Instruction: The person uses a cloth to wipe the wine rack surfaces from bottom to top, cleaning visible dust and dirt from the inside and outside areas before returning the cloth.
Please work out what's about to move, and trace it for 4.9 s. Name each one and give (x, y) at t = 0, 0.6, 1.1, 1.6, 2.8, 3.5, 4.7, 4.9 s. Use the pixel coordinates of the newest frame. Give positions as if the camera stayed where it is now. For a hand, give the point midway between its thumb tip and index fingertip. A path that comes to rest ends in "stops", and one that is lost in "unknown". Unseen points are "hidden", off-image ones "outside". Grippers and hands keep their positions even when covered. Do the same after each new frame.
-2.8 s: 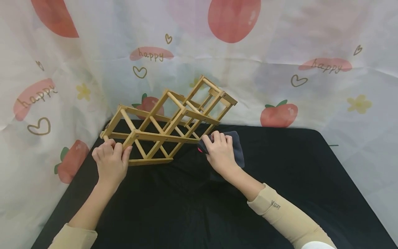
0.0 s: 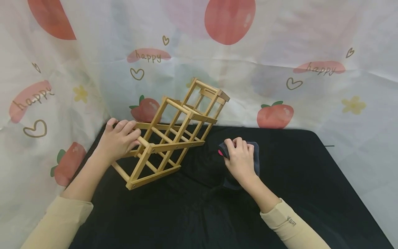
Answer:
wooden lattice wine rack: (173, 132) (178, 138) (184, 140) (191, 140) (194, 140) (194, 140) (204, 138) (203, 135)
dark gray cloth with pink tag: (242, 158) (244, 160) (247, 161) (248, 160) (250, 161) (252, 162) (271, 155) (278, 154)
left hand: (146, 137) (161, 147) (176, 149) (195, 150) (190, 147) (185, 120) (190, 125) (193, 125)
right hand: (232, 147) (234, 148) (238, 148) (239, 147) (242, 147) (244, 148) (264, 143) (271, 142)

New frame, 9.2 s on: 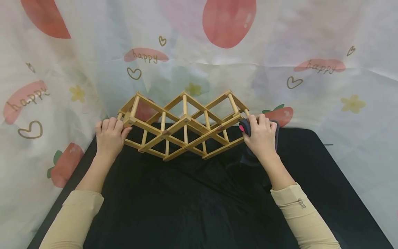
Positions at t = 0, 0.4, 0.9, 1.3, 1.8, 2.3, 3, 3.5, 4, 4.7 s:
dark gray cloth with pink tag: (259, 138) (259, 138) (259, 138) (260, 138) (271, 142) (261, 136) (268, 138) (274, 142) (268, 138) (266, 136)
right hand: (252, 125) (253, 126) (253, 125) (253, 125) (263, 128) (251, 122) (258, 122) (264, 126) (260, 122) (258, 121)

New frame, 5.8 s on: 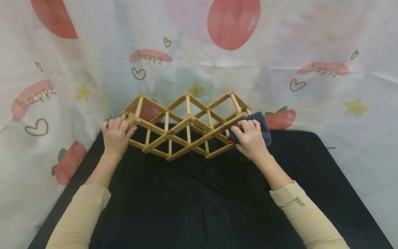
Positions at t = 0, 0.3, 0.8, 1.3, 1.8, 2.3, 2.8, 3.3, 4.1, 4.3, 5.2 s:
dark gray cloth with pink tag: (252, 131) (255, 135) (252, 130) (256, 135) (261, 137) (255, 132) (241, 130) (241, 130) (227, 137) (220, 141) (220, 143)
right hand: (242, 132) (245, 135) (242, 131) (247, 132) (251, 134) (245, 133) (228, 132) (224, 127) (211, 141) (206, 144) (206, 147)

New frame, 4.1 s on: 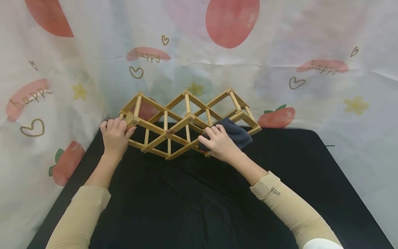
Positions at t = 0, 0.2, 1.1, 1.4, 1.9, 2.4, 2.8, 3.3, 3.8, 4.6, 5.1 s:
dark gray cloth with pink tag: (226, 136) (220, 140) (219, 142) (225, 139) (239, 128) (219, 141) (240, 129) (228, 137) (215, 144) (229, 129) (195, 131)
left hand: (138, 127) (137, 127) (138, 127) (137, 128) (137, 127) (137, 127) (137, 127) (132, 130) (130, 132) stops
right hand: (211, 140) (205, 144) (206, 146) (211, 142) (223, 132) (207, 146) (225, 132) (215, 139) (203, 148) (216, 132) (179, 137)

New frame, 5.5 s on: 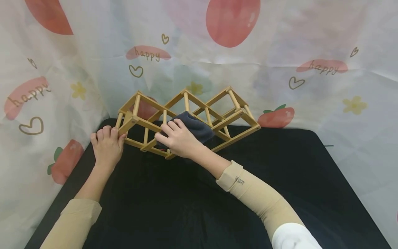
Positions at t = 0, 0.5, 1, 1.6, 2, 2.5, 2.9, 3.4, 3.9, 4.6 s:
dark gray cloth with pink tag: (187, 131) (182, 134) (178, 136) (172, 140) (169, 143) (167, 147) (173, 141) (173, 141) (184, 134) (172, 144)
right hand: (168, 136) (162, 137) (159, 140) (153, 144) (151, 148) (150, 153) (155, 144) (155, 144) (166, 138) (158, 150)

